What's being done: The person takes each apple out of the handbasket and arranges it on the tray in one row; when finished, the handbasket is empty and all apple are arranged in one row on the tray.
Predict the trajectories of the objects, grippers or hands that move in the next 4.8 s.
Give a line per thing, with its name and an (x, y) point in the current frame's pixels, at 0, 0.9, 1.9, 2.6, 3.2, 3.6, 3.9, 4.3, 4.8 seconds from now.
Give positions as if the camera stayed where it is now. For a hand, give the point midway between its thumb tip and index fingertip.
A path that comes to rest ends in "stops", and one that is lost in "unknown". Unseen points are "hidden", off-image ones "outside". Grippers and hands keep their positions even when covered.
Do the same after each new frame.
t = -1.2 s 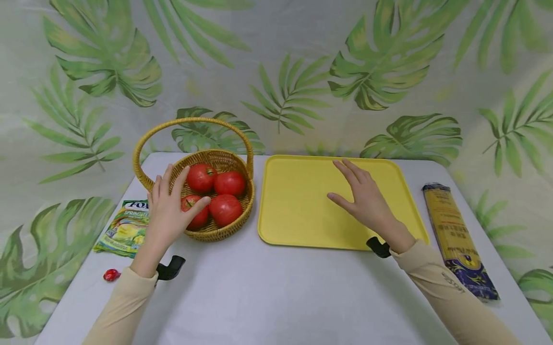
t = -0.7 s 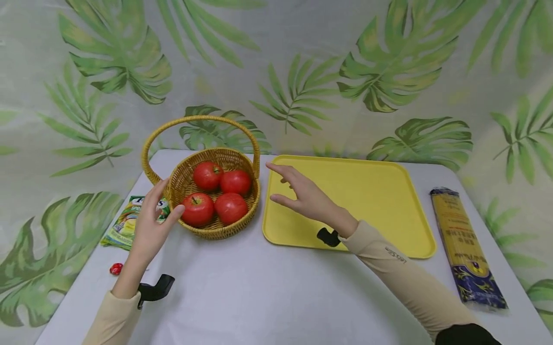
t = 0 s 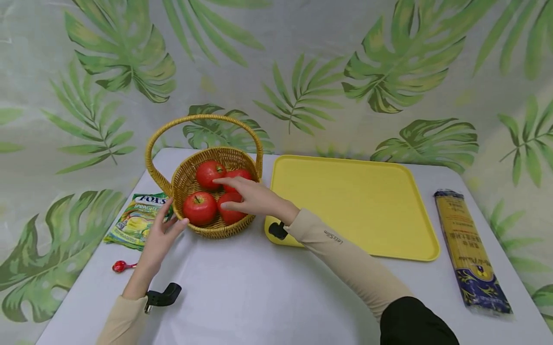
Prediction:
red apple: (231, 209) (227, 208) (227, 203) (245, 193) (300, 183) (308, 185) (304, 187) (296, 191) (295, 188)
right hand: (222, 194) (222, 211) (226, 197) (252, 182) (307, 172) (315, 174) (312, 177) (302, 181) (302, 179)

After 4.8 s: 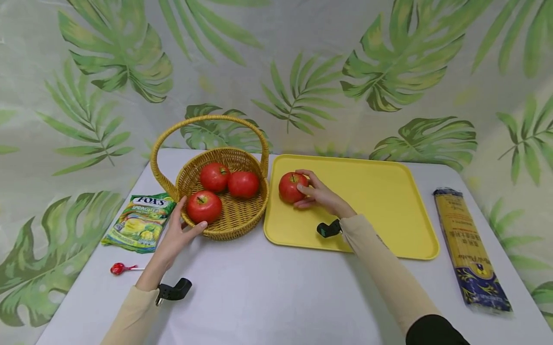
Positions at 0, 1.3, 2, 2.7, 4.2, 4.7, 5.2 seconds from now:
red apple: (204, 207) (204, 207) (202, 207) (203, 208) (247, 183) (285, 179) (322, 181)
right hand: (301, 179) (231, 188) (210, 195) (205, 198) (251, 173) (288, 168) (326, 171)

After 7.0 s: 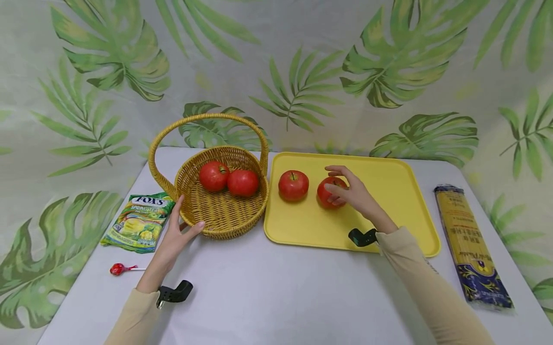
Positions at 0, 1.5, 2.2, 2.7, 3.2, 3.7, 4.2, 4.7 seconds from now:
red apple: (243, 183) (240, 183) (238, 187) (235, 190) (243, 186) (273, 183) (328, 176) (368, 181)
right hand: (328, 177) (238, 172) (233, 179) (233, 183) (242, 180) (274, 177) (330, 170) (371, 173)

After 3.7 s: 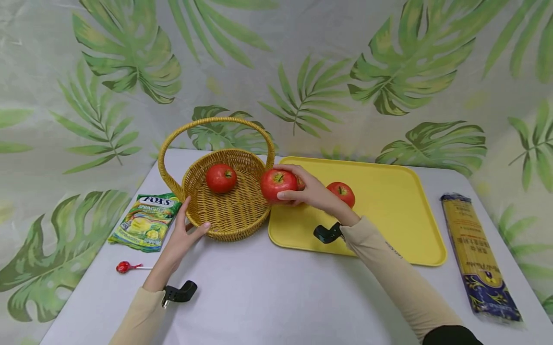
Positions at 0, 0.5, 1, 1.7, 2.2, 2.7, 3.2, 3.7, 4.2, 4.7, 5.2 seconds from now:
red apple: (279, 186) (334, 180) (373, 186) (381, 204) stops
right hand: (280, 180) (336, 174) (377, 179) (385, 196) (384, 197) (378, 187) (305, 181) (245, 169) (235, 161) (231, 168) (224, 171)

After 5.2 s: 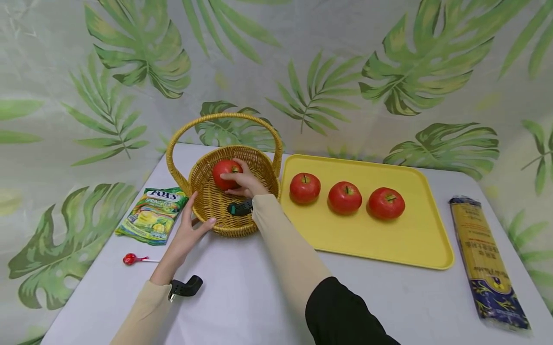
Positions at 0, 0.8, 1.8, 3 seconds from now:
red apple: (227, 174) (239, 171) (335, 183) (439, 211)
right hand: (231, 167) (242, 162) (338, 175) (443, 201)

